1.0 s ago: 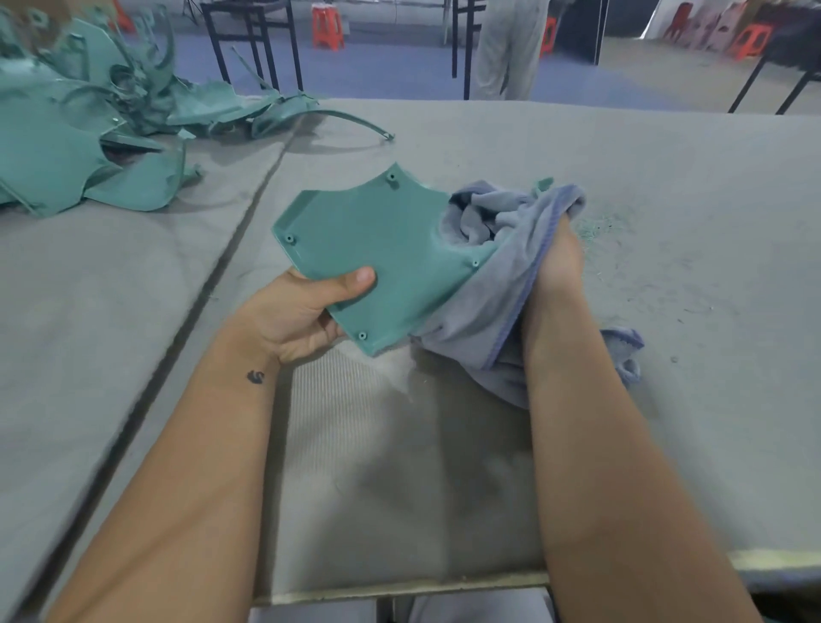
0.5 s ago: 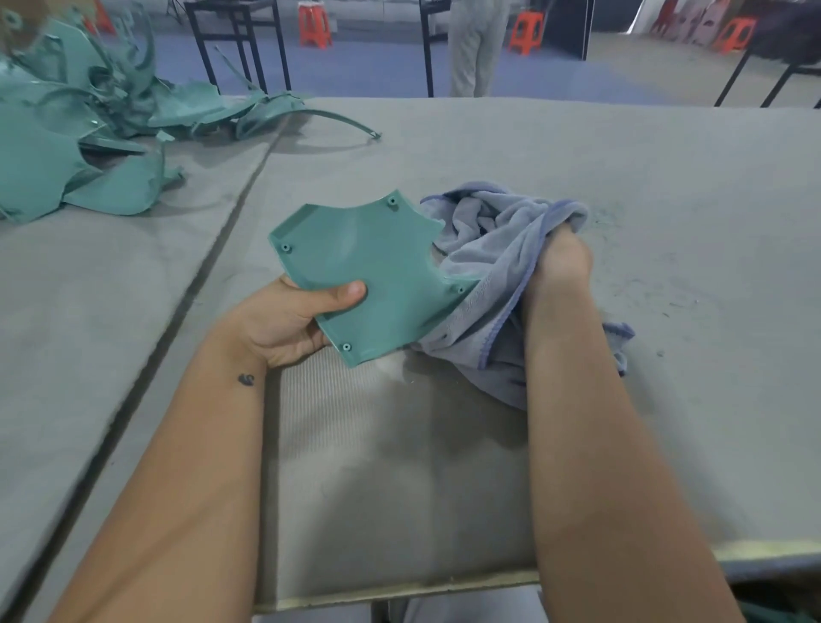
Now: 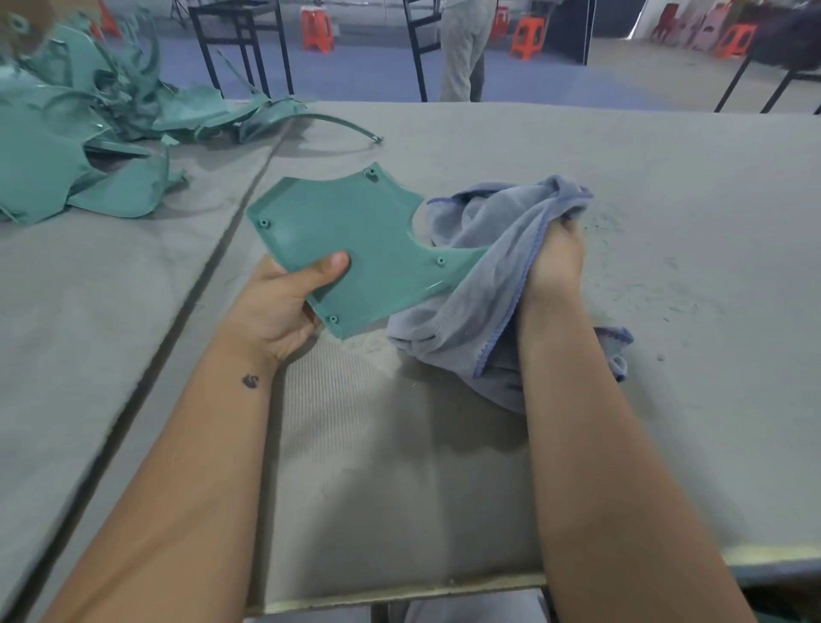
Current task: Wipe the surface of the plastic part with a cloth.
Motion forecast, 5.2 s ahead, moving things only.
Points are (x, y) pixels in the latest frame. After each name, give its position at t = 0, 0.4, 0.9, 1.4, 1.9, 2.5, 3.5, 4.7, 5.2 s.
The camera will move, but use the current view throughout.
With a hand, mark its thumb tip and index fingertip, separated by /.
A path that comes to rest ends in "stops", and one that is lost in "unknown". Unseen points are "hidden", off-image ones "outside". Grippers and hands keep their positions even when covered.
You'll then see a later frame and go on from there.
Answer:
teal plastic part with long arm: (354, 247) (322, 236) (333, 230) (332, 207) (378, 253) (346, 256) (301, 237) (322, 231) (314, 234)
blue-grey cloth: (493, 283) (480, 291) (494, 301) (483, 295) (497, 315) (470, 285) (472, 298) (479, 304) (484, 304)
left hand: (344, 259)/(354, 227) (298, 234)/(315, 209) (332, 246)/(331, 220) (345, 237)/(352, 210) (367, 256)/(374, 225) (323, 247)/(331, 229) (279, 268)/(316, 273) (274, 220)/(329, 206) (247, 219)/(300, 203)
right hand: (548, 214)/(546, 203) (521, 180)/(490, 205) (439, 186)/(429, 207) (371, 263)/(360, 249) (421, 241)/(415, 240) (490, 182)/(483, 192) (324, 280)/(322, 256) (355, 246)/(371, 213) (385, 225)/(376, 232)

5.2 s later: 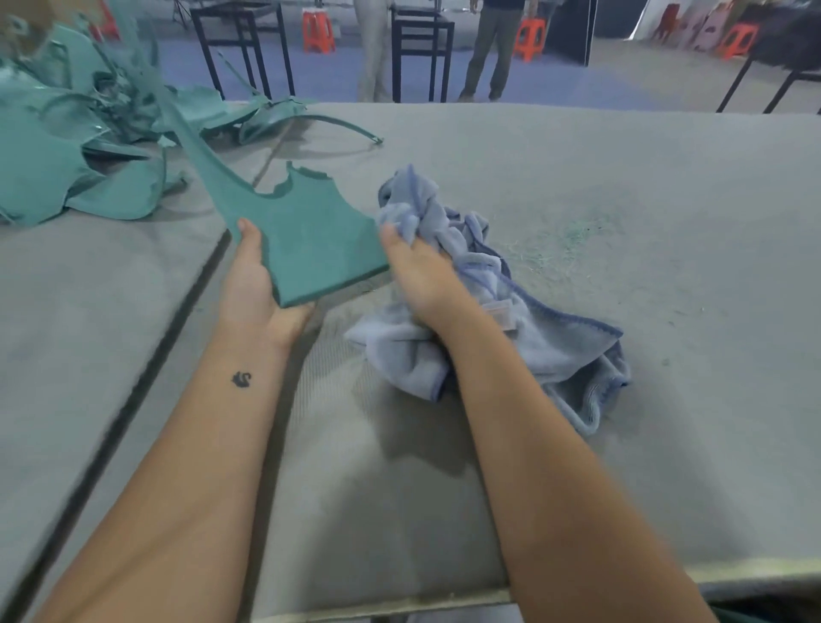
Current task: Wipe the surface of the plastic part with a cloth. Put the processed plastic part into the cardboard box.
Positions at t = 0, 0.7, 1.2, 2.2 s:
teal plastic part with long arm: (313, 236) (367, 200) (429, 209) outside
blue-grey cloth: (485, 306) (498, 318) stops
left hand: (245, 221)/(299, 204) (360, 245)/(356, 231) (376, 246)/(379, 244) outside
right hand: (384, 226)/(376, 234) (395, 238)/(385, 226) (409, 236)/(404, 244) outside

